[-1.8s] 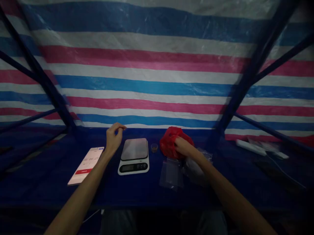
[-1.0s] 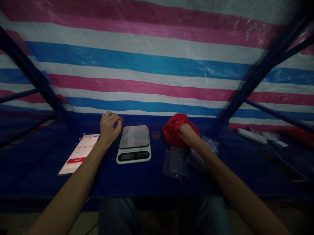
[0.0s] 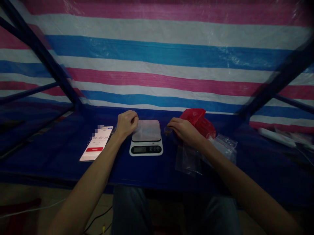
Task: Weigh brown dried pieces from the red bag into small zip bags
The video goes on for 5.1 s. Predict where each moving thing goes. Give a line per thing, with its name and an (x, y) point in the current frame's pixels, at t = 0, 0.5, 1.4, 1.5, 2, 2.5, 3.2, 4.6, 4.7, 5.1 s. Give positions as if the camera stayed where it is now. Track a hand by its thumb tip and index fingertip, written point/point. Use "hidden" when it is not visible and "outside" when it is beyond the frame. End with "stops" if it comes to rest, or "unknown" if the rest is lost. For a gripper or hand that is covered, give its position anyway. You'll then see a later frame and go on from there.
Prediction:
left hand: (135, 117)/(136, 123) (134, 118)/(135, 123) (131, 117)/(133, 121) (131, 117)/(133, 121) (136, 120)/(140, 123) (139, 120)/(142, 125) (137, 119)/(138, 123) stops
right hand: (172, 127)/(165, 128) (172, 127)/(162, 124) (200, 126)/(191, 128) (202, 127)/(194, 130) (203, 124)/(201, 130) (203, 127)/(196, 127) (194, 125)/(189, 126) (166, 126)/(165, 126) (166, 126)/(165, 127) (163, 128)/(162, 128)

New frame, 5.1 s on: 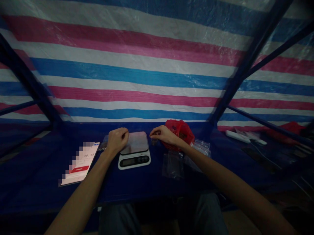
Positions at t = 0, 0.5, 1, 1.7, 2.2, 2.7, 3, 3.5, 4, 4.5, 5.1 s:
left hand: (126, 133)/(127, 138) (126, 133)/(126, 139) (125, 134)/(126, 138) (150, 146)/(149, 143) (149, 136)/(148, 138) (159, 135)/(158, 137) (154, 126)/(152, 129) (135, 126)/(134, 126) (133, 127)/(132, 129) (132, 127)/(131, 129) (134, 129)/(134, 132)
right hand: (150, 138)/(149, 138) (151, 137)/(151, 139) (175, 123)/(172, 127) (176, 135)/(174, 136) (177, 135)/(173, 136) (176, 138)/(172, 137) (175, 138)/(172, 135) (176, 130)/(171, 132) (177, 130)/(174, 132) (190, 121)/(188, 120) (160, 137)/(155, 140)

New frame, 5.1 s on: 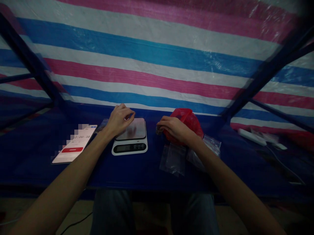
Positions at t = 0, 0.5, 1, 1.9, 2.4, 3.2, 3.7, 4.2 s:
left hand: (134, 115)/(134, 118) (134, 115)/(134, 117) (133, 114)/(133, 117) (134, 114)/(134, 117) (155, 134)/(165, 132) (154, 135)/(163, 129) (153, 130)/(160, 123) (125, 110)/(130, 109)
right hand: (161, 127)/(156, 130) (163, 124)/(158, 127) (160, 146)/(161, 144) (192, 127)/(184, 128) (181, 122)/(177, 123) (184, 120)/(181, 120) (185, 122)/(183, 122) (186, 124)/(180, 126)

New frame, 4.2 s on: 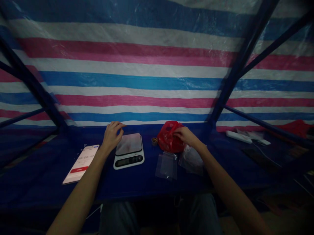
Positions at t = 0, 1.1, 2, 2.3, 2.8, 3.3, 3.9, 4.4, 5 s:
small clear cup: (155, 141) (155, 141) (140, 140) (140, 141) (140, 141) (140, 141) (140, 141) (140, 141) (148, 134)
small clear zip bag: (167, 166) (167, 166) (167, 166) (167, 166) (167, 166) (167, 166) (166, 172) (162, 162) (159, 164)
brown dried piece: hidden hidden hidden (135, 140) (135, 139) (141, 136) hidden hidden hidden
left hand: (122, 128)/(127, 127) (123, 128)/(127, 126) (123, 125)/(129, 124) (122, 125)/(127, 125) (135, 140)/(136, 140) (141, 136)/(141, 136) (132, 128)/(134, 131) (132, 129)/(135, 130) (132, 133)/(136, 131)
right hand: (175, 134)/(171, 136) (144, 164)/(143, 163) (139, 144)/(132, 133) (162, 148)/(157, 146) (167, 152)/(165, 147) (169, 156)/(167, 154) (170, 161)/(170, 160) (163, 149)/(163, 150) (147, 137)/(146, 124)

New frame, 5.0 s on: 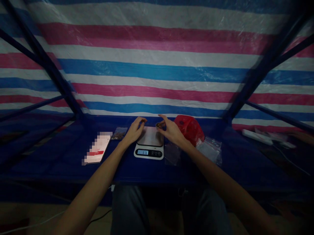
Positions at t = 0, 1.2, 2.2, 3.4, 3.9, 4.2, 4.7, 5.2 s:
left hand: (144, 123)/(147, 122) (145, 123)/(148, 121) (141, 121)/(144, 119) (133, 117)/(136, 118) (129, 113)/(132, 113) (117, 111)/(125, 112) (126, 114)/(130, 118) unknown
right hand: (158, 129)/(157, 116) (172, 158)/(159, 154) (159, 156)/(157, 152) (160, 139)/(159, 147) (165, 132)/(164, 141) (159, 153)/(166, 158) (161, 142)/(168, 148) (159, 146)/(165, 150)

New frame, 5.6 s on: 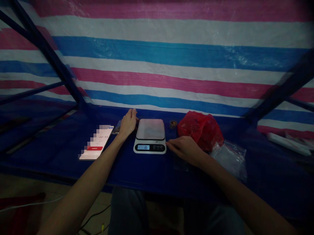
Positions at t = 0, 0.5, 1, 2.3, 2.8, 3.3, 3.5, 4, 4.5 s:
right hand: (167, 144)/(174, 151) (173, 136)/(177, 145) (173, 140)/(166, 140) (165, 155)/(155, 149) (164, 155)/(156, 149) (170, 149)/(166, 150) (171, 151)/(166, 152) (169, 151)/(163, 151) (176, 138)/(168, 137)

